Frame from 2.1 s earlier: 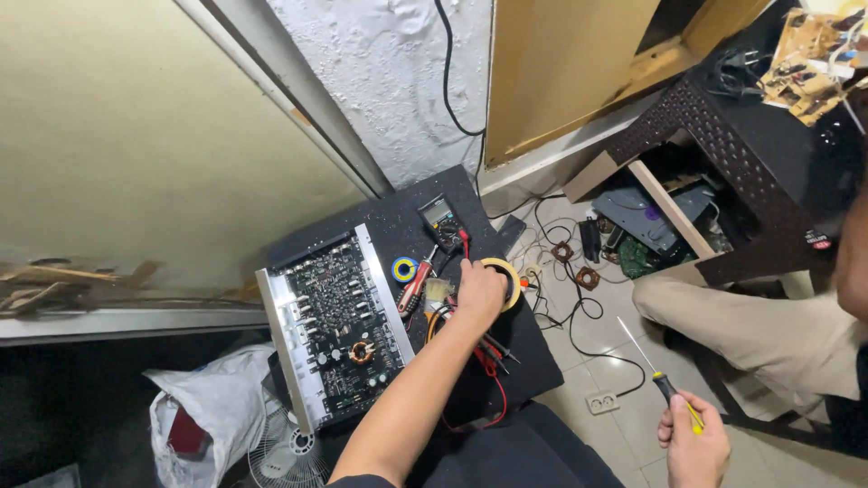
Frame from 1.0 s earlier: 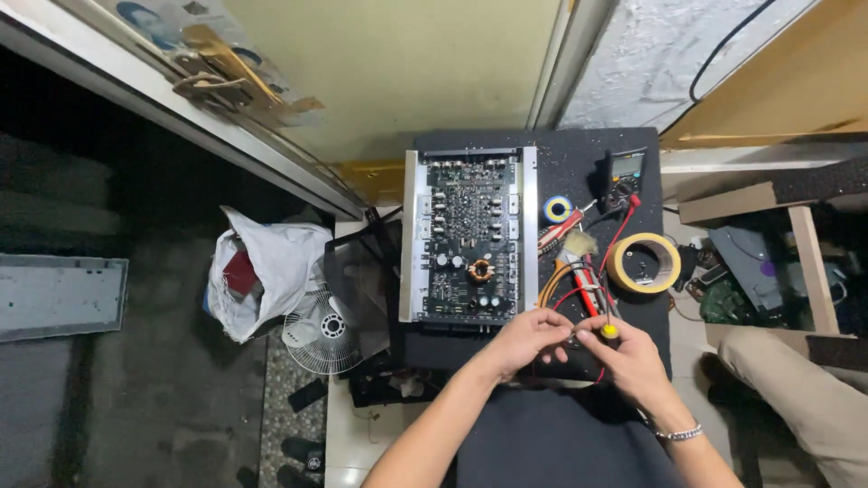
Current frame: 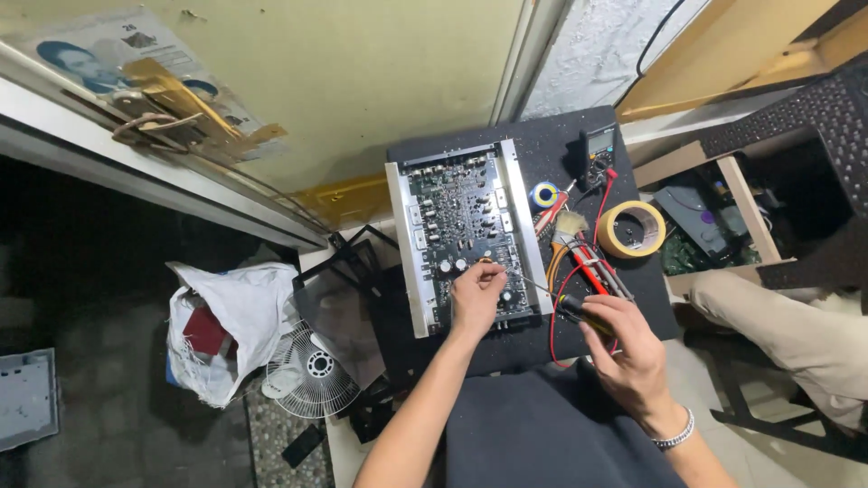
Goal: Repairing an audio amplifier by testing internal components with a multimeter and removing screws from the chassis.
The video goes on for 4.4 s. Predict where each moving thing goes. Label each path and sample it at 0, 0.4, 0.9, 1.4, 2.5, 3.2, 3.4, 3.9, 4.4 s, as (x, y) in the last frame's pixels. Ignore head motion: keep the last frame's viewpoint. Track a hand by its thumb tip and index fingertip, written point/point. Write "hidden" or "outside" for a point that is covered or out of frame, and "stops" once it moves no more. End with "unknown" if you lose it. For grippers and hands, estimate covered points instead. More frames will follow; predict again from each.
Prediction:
yellow and black screwdriver: (567, 305) (565, 309) (565, 295) (555, 289) (551, 285) (542, 286) (542, 284) stops
left hand: (502, 275)/(504, 272) (502, 277)/(504, 273) (519, 281)/(518, 280) (526, 280)/(517, 284) (521, 278)/(517, 278) (520, 283)/(515, 284) (527, 292)/(516, 286) stops
right hand: (586, 326)/(588, 309) (583, 329)/(583, 313) (575, 306)/(563, 303) (566, 299)/(562, 301) (550, 296)/(556, 293) (551, 291)/(546, 292) (555, 286)/(544, 289) (560, 289)/(544, 284) (544, 281)/(540, 274)

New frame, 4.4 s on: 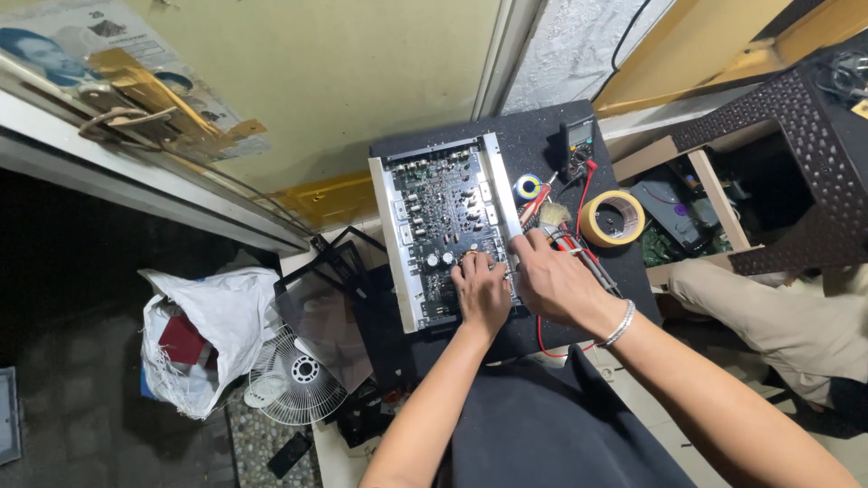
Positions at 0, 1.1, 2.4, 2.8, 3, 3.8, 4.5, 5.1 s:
yellow and black screwdriver: (519, 267) (524, 270) (543, 273) (712, 297) (747, 321) (759, 290) (617, 271) (562, 294)
small metal screw: hidden hidden hidden hidden hidden hidden (519, 234) (497, 253)
left hand: (503, 282)/(499, 276) (502, 282)/(500, 276) (506, 282)/(503, 272) (589, 238)/(587, 229) (607, 210)/(607, 210) (644, 206)/(644, 207) (514, 237)/(522, 237) (495, 257)/(503, 257)
right hand: (526, 269)/(522, 263) (526, 274)/(530, 263) (540, 273)/(554, 272) (737, 307)/(729, 306) (773, 333)/(767, 331) (774, 304)/(776, 292) (639, 293)/(643, 276) (580, 315)/(581, 296)

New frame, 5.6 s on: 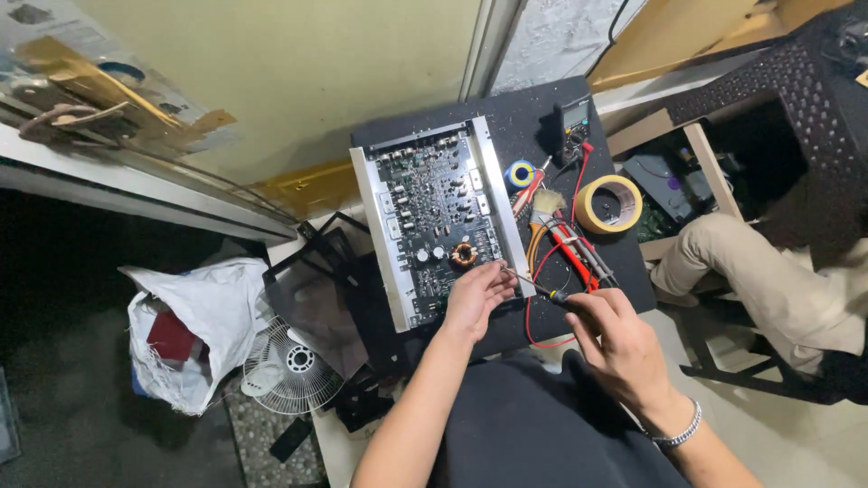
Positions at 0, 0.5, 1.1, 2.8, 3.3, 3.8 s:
yellow and black screwdriver: (556, 297) (552, 295) (541, 296) (531, 293) (524, 278) (539, 270)
left hand: (498, 266)/(506, 264) (505, 280)/(507, 277) (509, 277)/(506, 283) (583, 374)/(571, 382) unknown
right hand: (573, 318)/(574, 300) (561, 310)/(555, 296) (549, 308)/(548, 297) (555, 291)/(538, 288) (537, 278)/(534, 266) (535, 264)/(539, 251)

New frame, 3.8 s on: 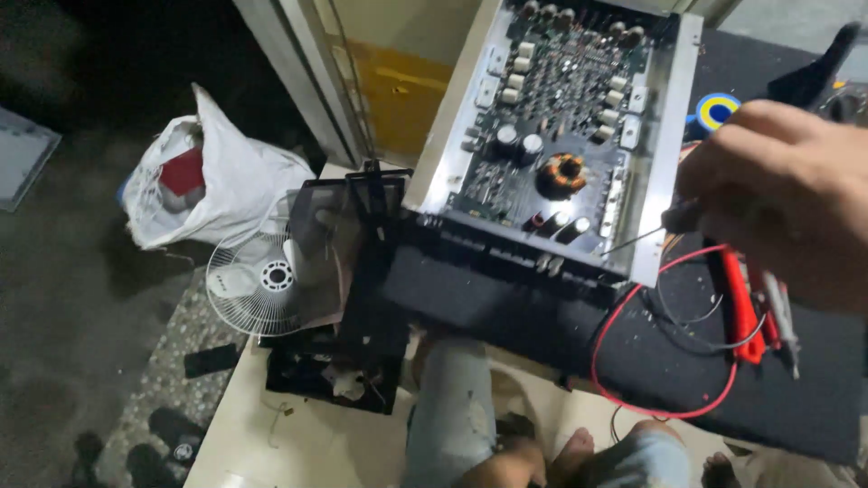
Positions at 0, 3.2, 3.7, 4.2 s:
small metal screw: hidden hidden (806, 293) (654, 144)
left hand: (565, 470)/(550, 458) outside/(856, 157) (794, 298)/(800, 283) (646, 148)/(660, 141)

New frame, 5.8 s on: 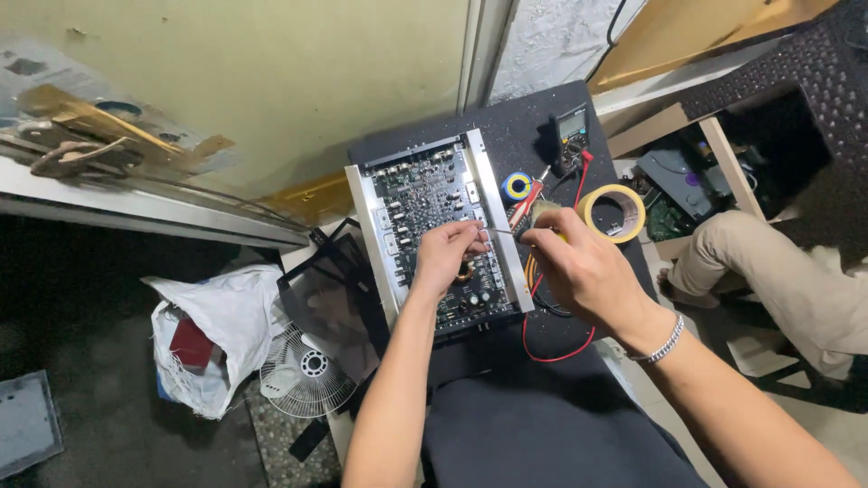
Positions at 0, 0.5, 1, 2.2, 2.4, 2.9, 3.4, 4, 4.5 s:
yellow and black screwdriver: (522, 235) (514, 242) (505, 242) (497, 231) (494, 229) (490, 226) (493, 221) (710, 243) (786, 303)
left hand: (473, 228)/(481, 224) (483, 241)/(486, 236) (486, 241)/(486, 241) (494, 236)/(488, 238) (494, 238)/(489, 239) (473, 234)/(477, 224) (394, 257)/(372, 255) (386, 259)/(374, 260) (541, 216)/(532, 204)
right hand: (537, 245)/(526, 238) (527, 251)/(521, 248) (518, 250)/(520, 253) (494, 226)/(511, 221) (502, 229)/(501, 222) (497, 230)/(500, 217) (504, 219)/(508, 218) (732, 254)/(734, 248) (814, 315)/(810, 311)

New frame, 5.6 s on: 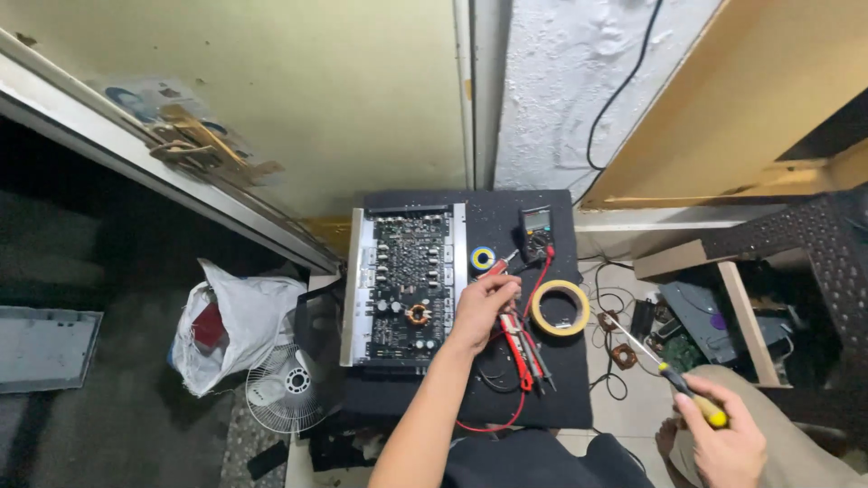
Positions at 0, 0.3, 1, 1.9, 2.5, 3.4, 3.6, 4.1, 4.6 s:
yellow and black screwdriver: (670, 374) (475, 293) (445, 275) (451, 219) (453, 213) (435, 191) (433, 191) (433, 198) (449, 196)
small metal screw: (518, 282) (438, 262) (432, 253) (450, 224) hidden hidden hidden hidden hidden
left hand: (514, 284)/(519, 282) (436, 266)/(442, 264) (427, 255)/(436, 256) (448, 228)/(452, 225) (448, 229)/(449, 227) (445, 214)/(445, 217) (447, 218)/(447, 220) (366, 223)/(359, 208) (362, 274)/(350, 255)
right hand: (674, 399)/(683, 382) (492, 319)/(493, 303) (451, 299)/(452, 283) (458, 229)/(453, 220) (461, 222)/(459, 221) (438, 187)/(445, 183) (432, 191)/(440, 184) (438, 199)/(438, 186) (456, 183)/(460, 181)

